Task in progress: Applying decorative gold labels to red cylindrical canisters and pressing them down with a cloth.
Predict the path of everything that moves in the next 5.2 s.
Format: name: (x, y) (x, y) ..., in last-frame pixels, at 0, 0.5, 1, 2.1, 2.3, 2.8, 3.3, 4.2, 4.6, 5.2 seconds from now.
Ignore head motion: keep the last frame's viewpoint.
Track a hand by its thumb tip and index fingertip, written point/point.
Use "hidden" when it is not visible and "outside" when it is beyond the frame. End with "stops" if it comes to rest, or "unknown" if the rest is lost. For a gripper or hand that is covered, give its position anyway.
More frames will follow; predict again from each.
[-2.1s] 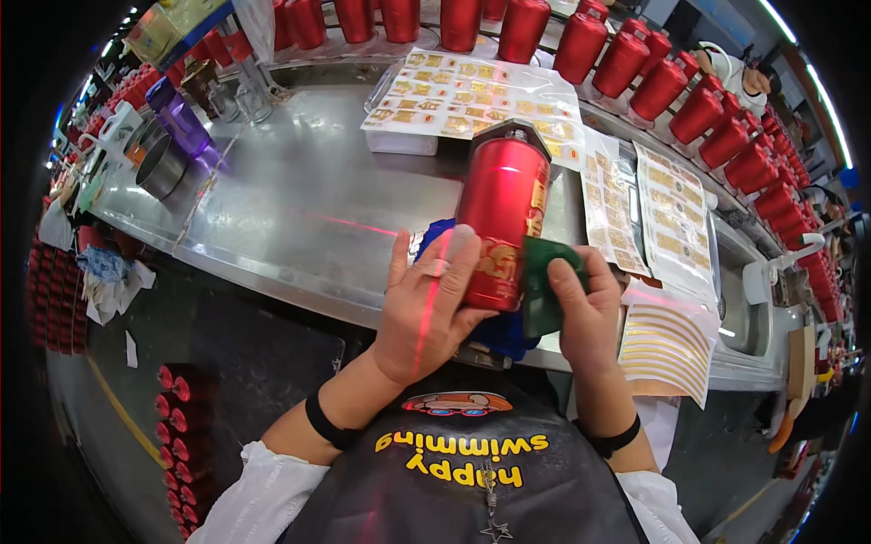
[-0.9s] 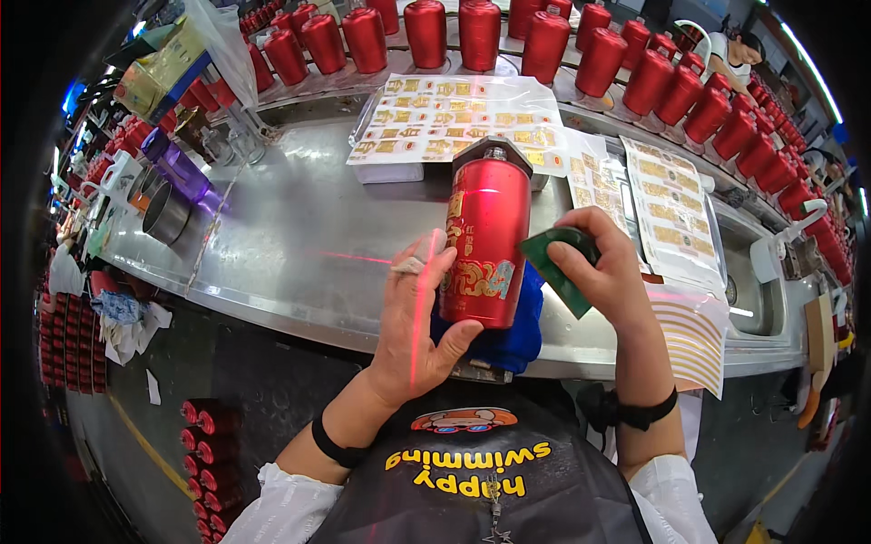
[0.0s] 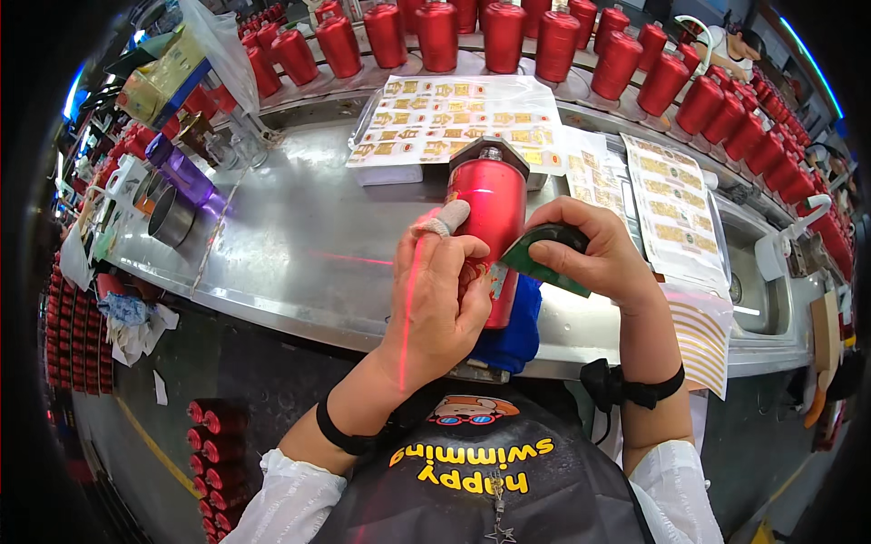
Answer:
red canister with gold decals: (490, 224) (490, 223) (482, 231) (482, 238) (479, 240) (481, 230) (480, 235) stops
green squeegee card: (547, 258) (560, 257) hidden (523, 282) (534, 289) (543, 276) (487, 315) (532, 258) (533, 231) (532, 258)
left hand: (475, 279)/(480, 253) (497, 269)/(497, 256) (484, 320)/(496, 272) (485, 330)/(444, 246) (481, 327)/(436, 245) (500, 336)/(507, 279) (476, 328)/(435, 240) (480, 325)/(437, 240) (486, 329)/(437, 238) (484, 328)/(442, 234)
right hand: (534, 255)/(531, 237) (564, 264)/(552, 230) (500, 280)/(520, 275) (527, 267)/(532, 237) (543, 274)/(546, 248) (542, 270)/(550, 251) (489, 331)/(486, 308) (522, 269)/(526, 249) (523, 245)/(531, 225) (519, 269)/(518, 248)

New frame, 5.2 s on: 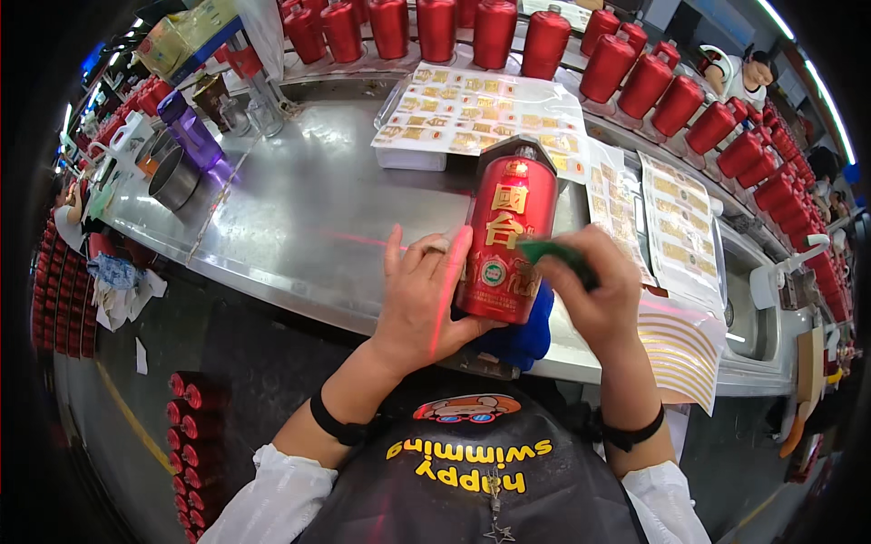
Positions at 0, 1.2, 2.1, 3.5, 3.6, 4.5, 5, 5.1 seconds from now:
green squeegee card: (555, 258) (565, 273) (543, 288) (574, 266) (541, 302) (551, 281) (543, 294) (554, 280)
right hand: (541, 267)/(543, 247) (561, 258)/(566, 251) (546, 274)/(549, 269) (558, 266)/(569, 249) (527, 311)/(533, 289) (542, 286)/(552, 266) (535, 300)/(542, 282) (543, 290)/(553, 274)

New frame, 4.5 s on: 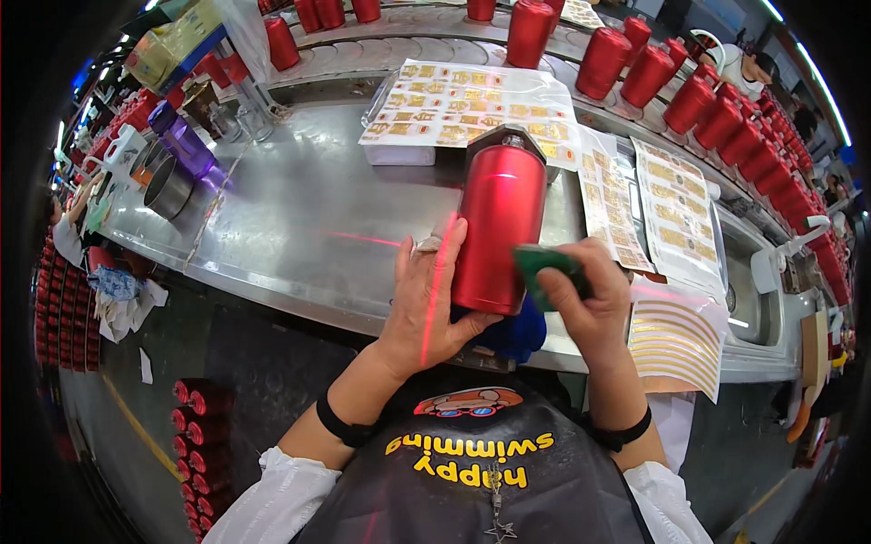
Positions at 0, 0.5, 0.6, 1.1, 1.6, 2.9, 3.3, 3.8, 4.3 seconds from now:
green squeegee card: (547, 272) (539, 285) (550, 271) (540, 286) (550, 274) (535, 292) (540, 286) stops
right hand: (538, 277)/(548, 256) (531, 291)/(538, 273) (539, 281)/(549, 264) (528, 294)/(536, 275) (537, 281)/(547, 263) (525, 299)/(534, 280) (544, 280)/(544, 273) (547, 275)/(543, 270) (546, 273)/(543, 268)

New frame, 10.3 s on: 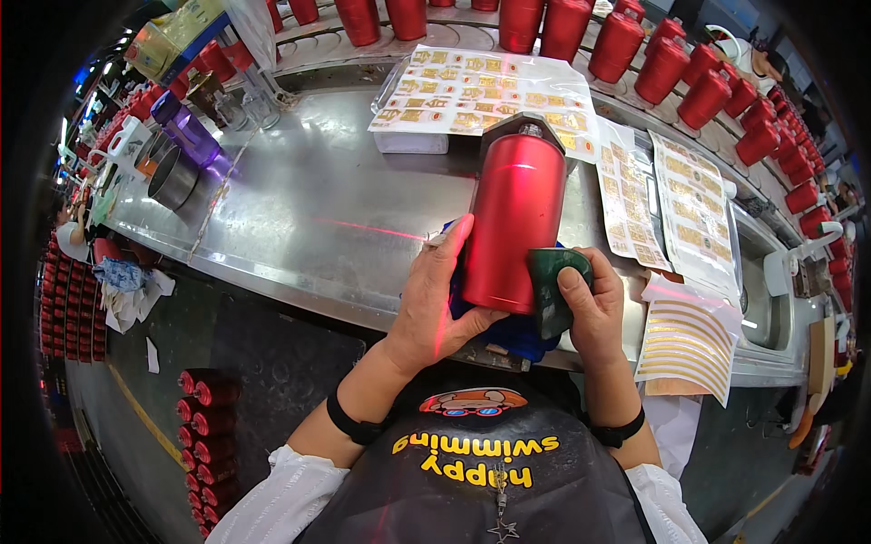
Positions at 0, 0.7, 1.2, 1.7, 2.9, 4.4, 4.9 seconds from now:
green squeegee card: (554, 288) (554, 288) (555, 287) hidden (555, 288) (554, 287) (578, 278)

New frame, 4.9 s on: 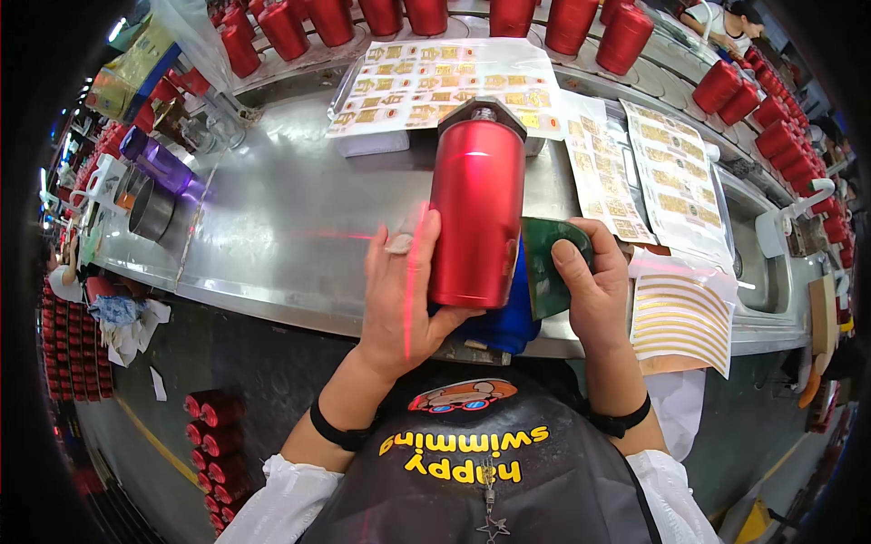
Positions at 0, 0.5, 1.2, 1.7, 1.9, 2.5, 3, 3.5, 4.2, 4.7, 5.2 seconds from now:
green squeegee card: (551, 264) (544, 304) hidden hidden hidden hidden hidden hidden hidden hidden hidden
thin gold strip decal: hidden hidden (659, 259) (650, 248) (561, 288) (483, 300) (479, 299) (474, 295) (470, 294) (477, 297) (483, 298)
left hand: (483, 307)/(433, 215) (482, 309)/(433, 219) (459, 303)/(412, 218) (473, 307)/(423, 212) (483, 307)/(432, 207) (476, 308)/(427, 216) (457, 298)/(441, 293) (431, 278)/(421, 264) (471, 288)/(458, 248) (446, 285)/(432, 276) (464, 289)/(427, 252)
right hand: (557, 246)/(557, 229) (539, 317)/(546, 291) (670, 266)/(674, 258) (661, 259)/(662, 257) (574, 305)/(578, 297) (509, 316)/(517, 304) (503, 314)/(515, 305) (502, 311)/(515, 301) (502, 317)/(516, 310) (507, 309)/(520, 302) (512, 307)/(522, 303)

